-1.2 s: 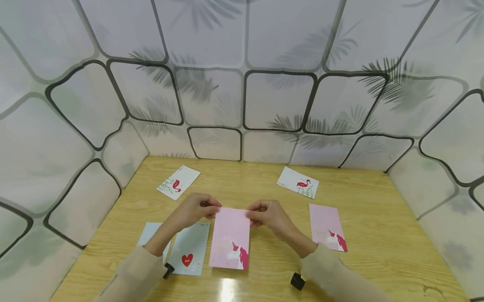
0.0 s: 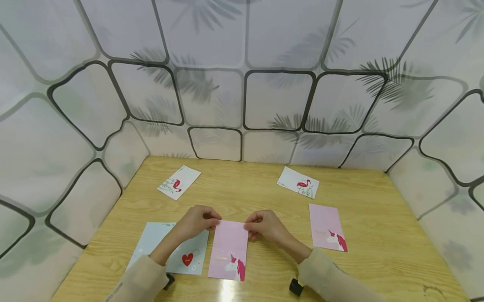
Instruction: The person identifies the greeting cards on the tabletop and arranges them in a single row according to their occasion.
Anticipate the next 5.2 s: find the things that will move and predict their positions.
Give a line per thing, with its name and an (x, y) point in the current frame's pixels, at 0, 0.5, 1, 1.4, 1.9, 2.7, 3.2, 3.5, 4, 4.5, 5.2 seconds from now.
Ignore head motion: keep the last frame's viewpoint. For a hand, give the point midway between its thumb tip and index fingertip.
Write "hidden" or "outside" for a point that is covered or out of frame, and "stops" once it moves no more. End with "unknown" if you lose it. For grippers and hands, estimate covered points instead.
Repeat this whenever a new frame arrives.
left hand: (220, 221) (221, 220) (220, 220) (220, 220) (219, 222) (219, 224) (218, 225) (219, 225) (225, 216) (252, 206) (299, 203)
right hand: (244, 226) (245, 226) (244, 225) (244, 227) (244, 227) (242, 228) (242, 228) (242, 228) (251, 229) (286, 218) (326, 211)

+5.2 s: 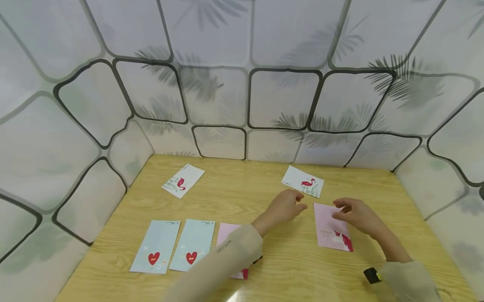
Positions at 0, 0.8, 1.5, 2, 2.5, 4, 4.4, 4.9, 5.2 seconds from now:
pink unicorn greeting card: (333, 226) (332, 227) (332, 228) (332, 228) (329, 232) (283, 236) (277, 242) (273, 249) (273, 250)
left hand: (304, 201) (314, 215) (318, 216) (318, 214) (317, 208) (270, 206) (263, 212) (260, 219) (259, 221)
right hand: (332, 210) (329, 219) (330, 220) (332, 214) (338, 212) (297, 209) (291, 215) (286, 221) (285, 222)

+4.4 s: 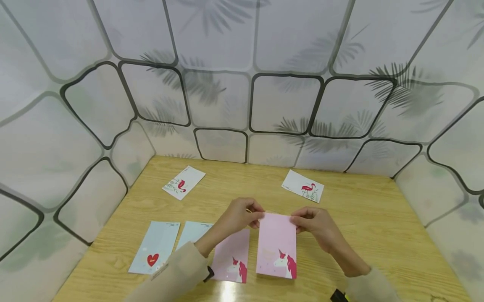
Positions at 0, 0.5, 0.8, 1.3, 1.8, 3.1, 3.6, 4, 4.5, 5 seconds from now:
pink unicorn greeting card: (277, 245) (273, 252) (272, 253) (271, 254) (271, 254) (269, 256) (268, 258) stops
left hand: (263, 215) (260, 222) (259, 224) (257, 228) (258, 228) (256, 230) (255, 230) (255, 229) (247, 214) (225, 193)
right hand: (290, 218) (286, 224) (285, 226) (283, 229) (283, 231) (280, 233) (279, 233) (280, 233) (279, 225) (270, 206)

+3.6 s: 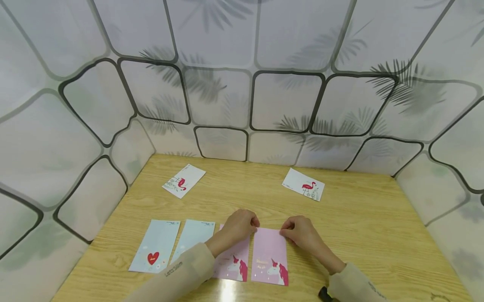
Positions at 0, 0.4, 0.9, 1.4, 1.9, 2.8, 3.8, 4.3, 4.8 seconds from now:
left hand: (256, 228) (256, 228) (247, 213) (226, 192) (191, 166) (175, 163) (181, 183) (185, 184) (187, 171)
right hand: (280, 232) (281, 231) (280, 224) (271, 204) (247, 181) (215, 167) (207, 173) (207, 174) (211, 170)

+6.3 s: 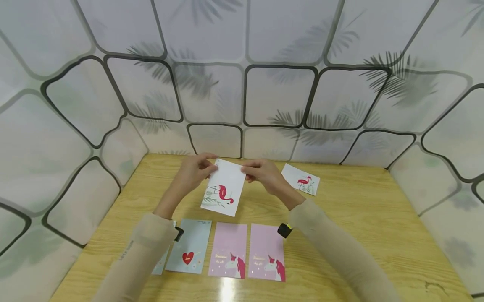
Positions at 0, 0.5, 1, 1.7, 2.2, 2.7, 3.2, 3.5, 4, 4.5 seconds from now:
white flamingo greeting card: (224, 187) (242, 197) (262, 208) (287, 224) (300, 235) (309, 245) (308, 252) (308, 252) stops
left hand: (218, 163) (233, 171) (250, 180) (273, 195) (286, 205) (293, 216) (292, 223) (293, 223) (290, 224) (288, 226)
right hand: (242, 169) (257, 175) (275, 184) (299, 199) (310, 209) (316, 219) (315, 225) (315, 227) (313, 230) (313, 231)

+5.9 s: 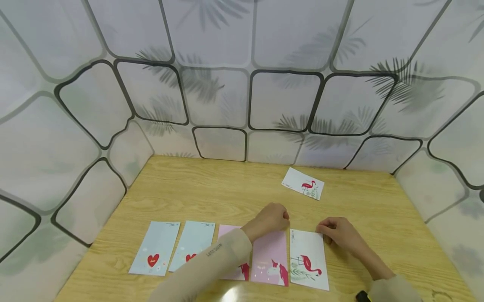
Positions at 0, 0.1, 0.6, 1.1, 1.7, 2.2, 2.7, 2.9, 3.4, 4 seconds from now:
white flamingo greeting card: (303, 183) (303, 183) (303, 183) (303, 183) (303, 183) (303, 183) (305, 186) (306, 188) (306, 190) (311, 194)
left hand: (286, 222) (286, 218) (282, 199) (282, 188) (281, 187) (284, 184) (283, 184) (283, 185) (284, 182) (290, 174)
right hand: (317, 228) (317, 223) (318, 195) (312, 176) (298, 170) (289, 171) (290, 172) (293, 170) (298, 166) (312, 167)

